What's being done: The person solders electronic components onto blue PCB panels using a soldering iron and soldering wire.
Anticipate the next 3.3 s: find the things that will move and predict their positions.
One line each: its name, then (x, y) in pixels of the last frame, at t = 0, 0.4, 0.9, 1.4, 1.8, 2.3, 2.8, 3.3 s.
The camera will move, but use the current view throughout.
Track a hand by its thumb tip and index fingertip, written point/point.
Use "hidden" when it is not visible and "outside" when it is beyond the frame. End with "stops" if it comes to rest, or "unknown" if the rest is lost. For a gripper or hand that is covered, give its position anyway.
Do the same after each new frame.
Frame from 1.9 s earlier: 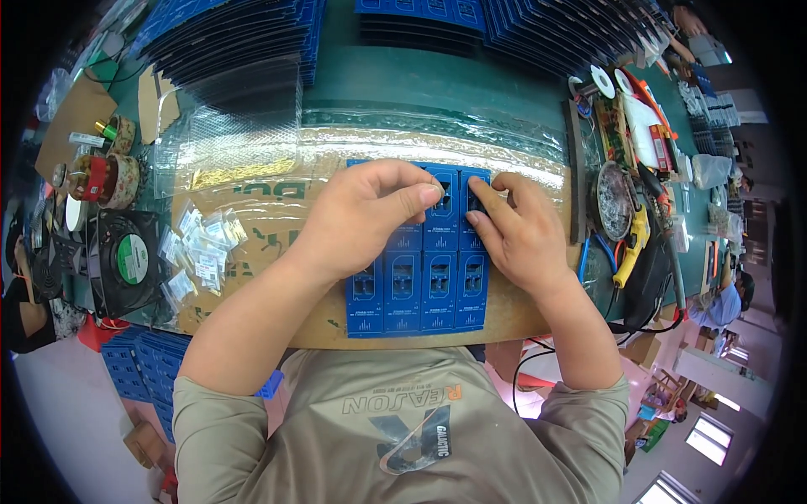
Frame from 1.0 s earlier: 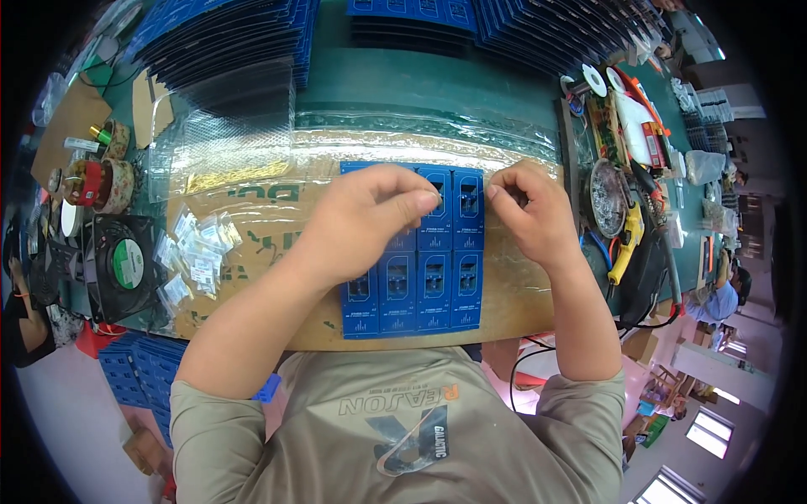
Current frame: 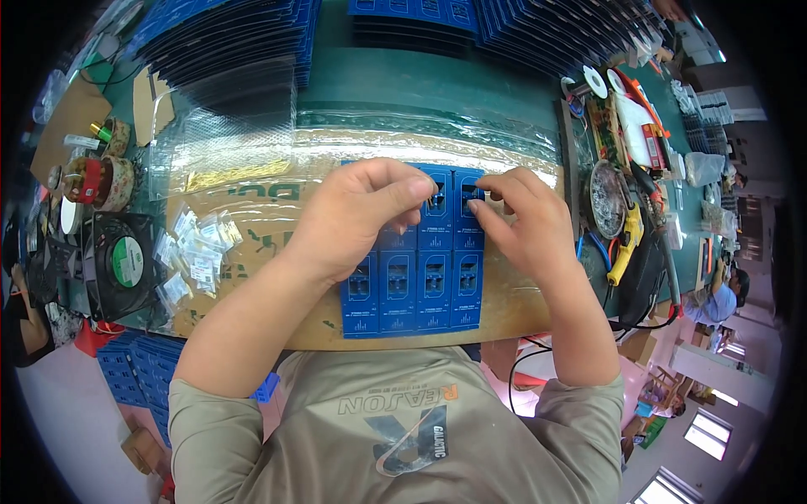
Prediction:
bunch of small electronic components: (432, 197) (428, 206) (438, 206) (448, 206) (447, 201) (429, 186) stops
small wire-lead component: hidden hidden (458, 210) (457, 207) (486, 182) (471, 191) stops
left hand: (424, 183)/(426, 193) (430, 184)/(431, 192) (434, 193)/(438, 197) (439, 207)/(446, 209) (437, 198)/(440, 203) (418, 170)/(423, 180) (421, 172)/(426, 182) (427, 177)/(431, 187)
right hand: (481, 204)/(483, 188) (424, 220)/(423, 216) (463, 220)/(466, 217) (464, 217)/(466, 211) (494, 183)/(495, 180) (490, 198)/(477, 183) (485, 199)/(474, 180) (472, 203)/(475, 185)

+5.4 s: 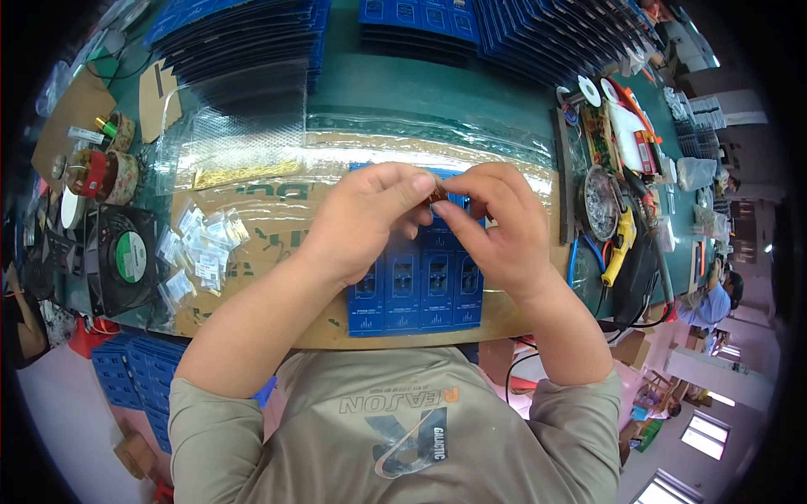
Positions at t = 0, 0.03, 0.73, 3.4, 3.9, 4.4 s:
small wire-lead component: hidden hidden (440, 178) (441, 193) stops
left hand: (428, 177)/(439, 191) (428, 177)/(440, 193) (430, 179)/(434, 189) (415, 165)/(422, 172) stops
right hand: (443, 210)/(450, 189) (443, 208)/(450, 187) (445, 181)/(441, 181) (449, 193)/(449, 187) (446, 195)/(443, 188) (451, 200)/(447, 188)

